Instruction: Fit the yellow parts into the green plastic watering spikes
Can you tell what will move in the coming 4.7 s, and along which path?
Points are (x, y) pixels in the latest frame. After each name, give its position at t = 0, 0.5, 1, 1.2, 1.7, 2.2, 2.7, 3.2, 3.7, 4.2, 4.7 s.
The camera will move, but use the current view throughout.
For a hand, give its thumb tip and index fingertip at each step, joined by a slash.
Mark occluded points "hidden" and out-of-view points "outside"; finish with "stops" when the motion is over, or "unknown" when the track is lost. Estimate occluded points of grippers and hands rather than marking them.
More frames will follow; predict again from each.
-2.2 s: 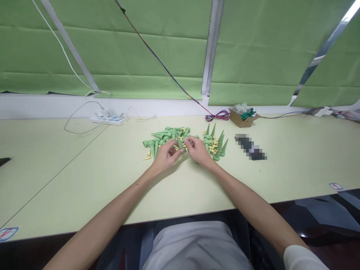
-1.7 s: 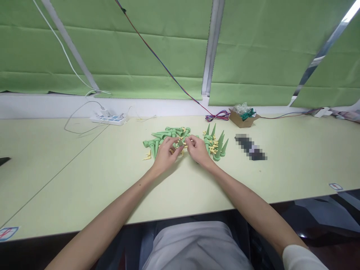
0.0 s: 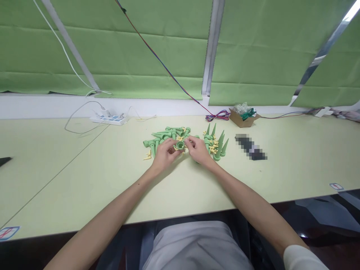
green plastic watering spike: (181, 146) (180, 144) (180, 148) (181, 146) (181, 142) (181, 144) (182, 144) (184, 152) (182, 146) (180, 145) (183, 146)
left hand: (184, 150)/(182, 146) (186, 146)/(182, 151) (182, 142)/(182, 148) (183, 144)/(181, 147) (183, 146)/(181, 150) (182, 147)/(181, 142) (181, 138)/(182, 151) (185, 146)/(178, 153) (182, 149)/(179, 150) (178, 150)/(180, 144) (183, 141)/(183, 150)

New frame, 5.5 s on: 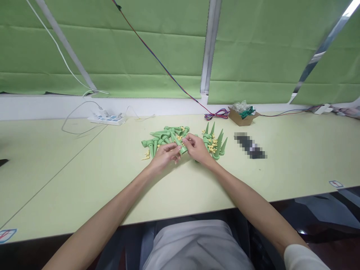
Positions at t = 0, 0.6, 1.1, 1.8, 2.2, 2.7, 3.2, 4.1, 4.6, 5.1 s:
green plastic watering spike: (183, 149) (180, 144) (183, 146) (180, 141) (180, 141) (180, 148) (179, 147) (179, 146) (179, 145) (179, 141)
left hand: (185, 147)/(180, 154) (181, 148)/(179, 153) (180, 149)/(183, 149) (179, 146)/(178, 149) (181, 146)/(178, 150) (184, 145)/(177, 152) (182, 145)/(179, 149) (183, 145)/(180, 146) (183, 145)/(181, 146) (181, 141)/(181, 150)
right hand: (181, 138)/(187, 145) (183, 140)/(188, 146) (184, 140)/(189, 147) (182, 139)/(188, 147) (182, 139)/(188, 148) (182, 141)/(189, 149) (181, 144)/(188, 150) (181, 143)/(187, 149) (181, 143)/(188, 150) (172, 151)/(184, 154)

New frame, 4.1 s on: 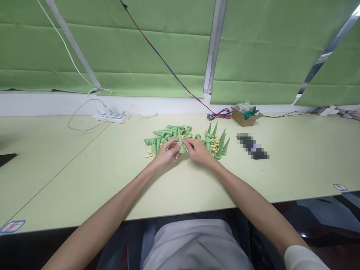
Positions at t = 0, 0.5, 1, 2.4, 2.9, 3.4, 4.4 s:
green plastic watering spike: (182, 145) (182, 144) (181, 140) (180, 141) (175, 146) (176, 154) (177, 158)
left hand: (186, 144)/(182, 145) (186, 143)/(183, 145) (184, 140)/(184, 149) (182, 137)/(181, 148) (184, 143)/(177, 152) (181, 151)/(177, 149) (173, 146)/(173, 148)
right hand: (184, 142)/(189, 148) (184, 141)/(190, 149) (175, 149)/(186, 153) (175, 149)/(187, 153) (181, 141)/(190, 150) (183, 139)/(192, 148) (185, 144)/(186, 149)

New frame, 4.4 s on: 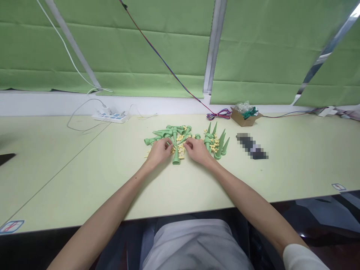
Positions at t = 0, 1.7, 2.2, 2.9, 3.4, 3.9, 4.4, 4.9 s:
green plastic watering spike: (176, 157) (176, 157) (176, 157) (176, 157) (176, 157) (177, 158) (175, 149) (174, 146)
small yellow valve screw: (173, 148) (174, 149) (179, 143) (183, 142) stops
left hand: (172, 146)/(173, 148) (172, 150)/(168, 154) (176, 144)/(177, 147) (179, 147)/(178, 151) (181, 152)/(180, 153) (179, 152)/(180, 149) (176, 146)/(176, 143) (176, 144)/(172, 147)
right hand: (185, 144)/(186, 149) (187, 145)/(183, 144) (180, 144)/(178, 143) (185, 141)/(183, 145) stops

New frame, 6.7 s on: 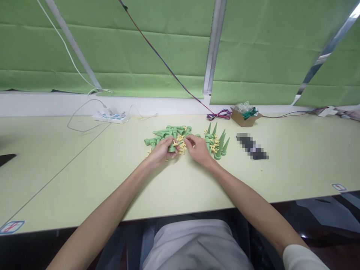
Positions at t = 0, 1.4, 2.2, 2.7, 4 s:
right hand: (185, 139)/(184, 144) (185, 139)/(184, 144) (185, 139)/(184, 144) (184, 142)/(183, 143) (180, 146)/(179, 147)

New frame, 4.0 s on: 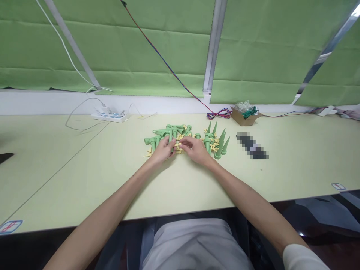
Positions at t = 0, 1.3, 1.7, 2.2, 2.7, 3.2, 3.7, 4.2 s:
right hand: (180, 145)/(178, 146) (179, 147)/(178, 148) (180, 147)/(179, 149) (180, 145)/(184, 152) (181, 143)/(185, 153) (179, 150)/(179, 149) (180, 148)/(181, 152) (177, 151)/(178, 150)

